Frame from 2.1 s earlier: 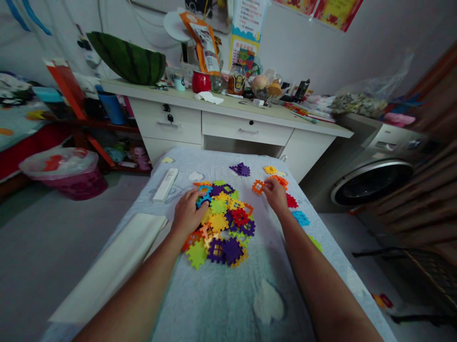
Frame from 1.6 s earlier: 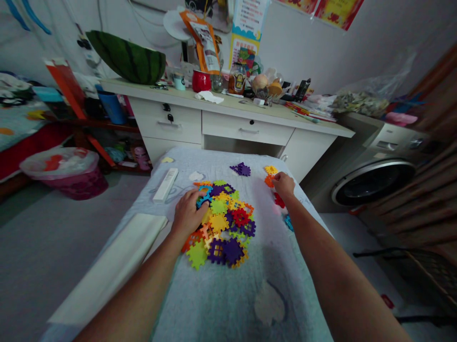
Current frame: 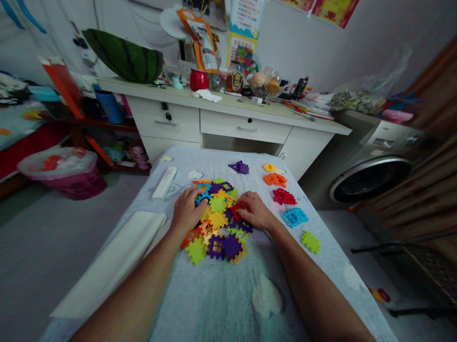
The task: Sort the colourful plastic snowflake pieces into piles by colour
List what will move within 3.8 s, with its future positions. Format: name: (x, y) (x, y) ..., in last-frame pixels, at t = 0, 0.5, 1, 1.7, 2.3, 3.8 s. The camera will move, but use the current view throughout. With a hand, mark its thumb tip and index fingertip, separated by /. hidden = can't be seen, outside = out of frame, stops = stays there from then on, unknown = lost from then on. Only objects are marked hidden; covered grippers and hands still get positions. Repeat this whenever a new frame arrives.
red window snowflake piece: (238, 212) (238, 211) (241, 211) (239, 215) (264, 194) (280, 196)
right hand: (238, 211)/(235, 207) (236, 213)/(236, 206) (238, 213)/(237, 207) (238, 226)/(236, 208) (260, 199)/(265, 191) (235, 213)/(237, 202)

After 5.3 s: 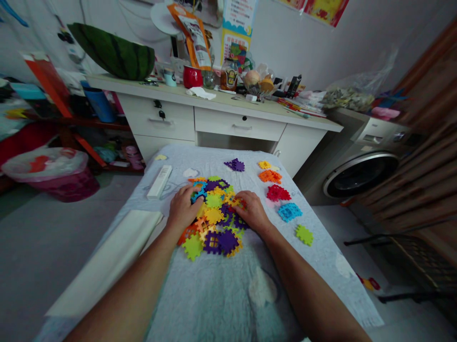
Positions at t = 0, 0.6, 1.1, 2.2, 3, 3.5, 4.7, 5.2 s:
yellow lattice snowflake piece: (233, 201) (241, 195) (243, 196) (265, 163) stops
right hand: (234, 207)/(233, 201) (243, 201)/(244, 195) (242, 202)/(244, 193) (268, 164)/(269, 163) (265, 163)/(263, 161) (243, 179)/(240, 178) (234, 191)/(230, 188) (228, 200)/(225, 192)

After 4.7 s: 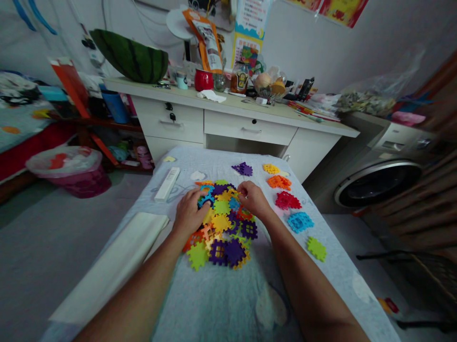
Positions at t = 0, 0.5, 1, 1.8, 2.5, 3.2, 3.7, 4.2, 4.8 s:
yellow lattice snowflake piece: (226, 196) (232, 198) (233, 200) (255, 176) (282, 169) (280, 171) stops
right hand: (242, 197)/(238, 194) (235, 206)/(233, 198) (232, 210)/(231, 197) (252, 183)/(256, 176) (279, 169)/(283, 174) (280, 169)/(279, 171) (268, 166)/(265, 165) (235, 196)/(229, 187) (242, 193)/(239, 190)

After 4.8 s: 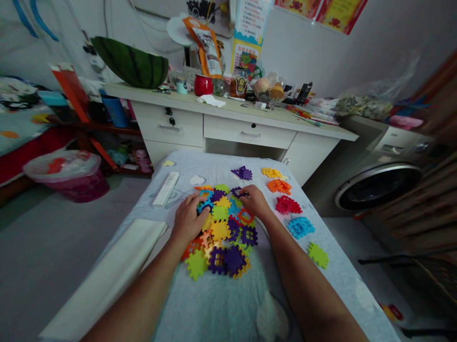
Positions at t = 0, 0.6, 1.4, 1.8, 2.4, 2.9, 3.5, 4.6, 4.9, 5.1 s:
purple lattice snowflake piece: (238, 192) (240, 176) (235, 177) stops
right hand: (242, 198)/(238, 195) (243, 180)/(242, 176) (239, 185)/(233, 183) (237, 185)/(235, 179) (225, 198)/(215, 191) (219, 200)/(216, 191) (219, 200)/(219, 190) (219, 199)/(218, 194) (219, 203)/(217, 195) (221, 204)/(218, 194)

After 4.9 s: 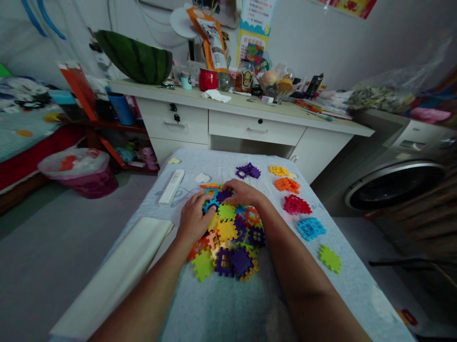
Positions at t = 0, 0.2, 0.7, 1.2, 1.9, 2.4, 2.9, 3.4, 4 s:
solid purple snowflake piece: (225, 195) (226, 195) (231, 187) (248, 182) (244, 173) stops
lime green snowflake piece: (226, 188) (226, 188) (226, 188) (226, 188) (226, 188) (226, 188) (226, 188) (229, 187) (251, 170)
right hand: (225, 202)/(223, 193) (227, 203)/(224, 193) (231, 195)/(229, 184) (247, 189)/(248, 179) (249, 178)/(249, 173) (251, 181)/(244, 179) (234, 190)/(228, 183) (231, 194)/(228, 182) (251, 177)/(252, 171)

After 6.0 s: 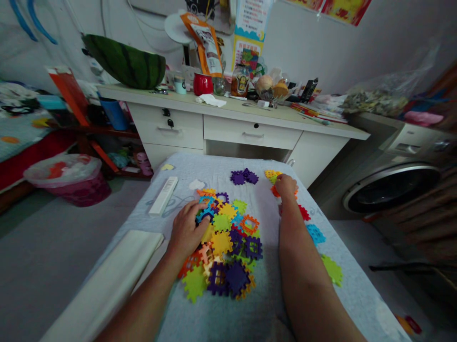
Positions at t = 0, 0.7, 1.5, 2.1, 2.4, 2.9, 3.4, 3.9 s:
lime green snowflake piece: (275, 178) (275, 175) (322, 240) (330, 268) (331, 269) stops
right hand: (280, 183)/(277, 179) (273, 178)/(280, 173) (319, 248)/(317, 229) (326, 276)/(323, 252) (283, 258)/(279, 236) (257, 237)/(252, 225) (254, 233)/(255, 222) (259, 231)/(261, 220)

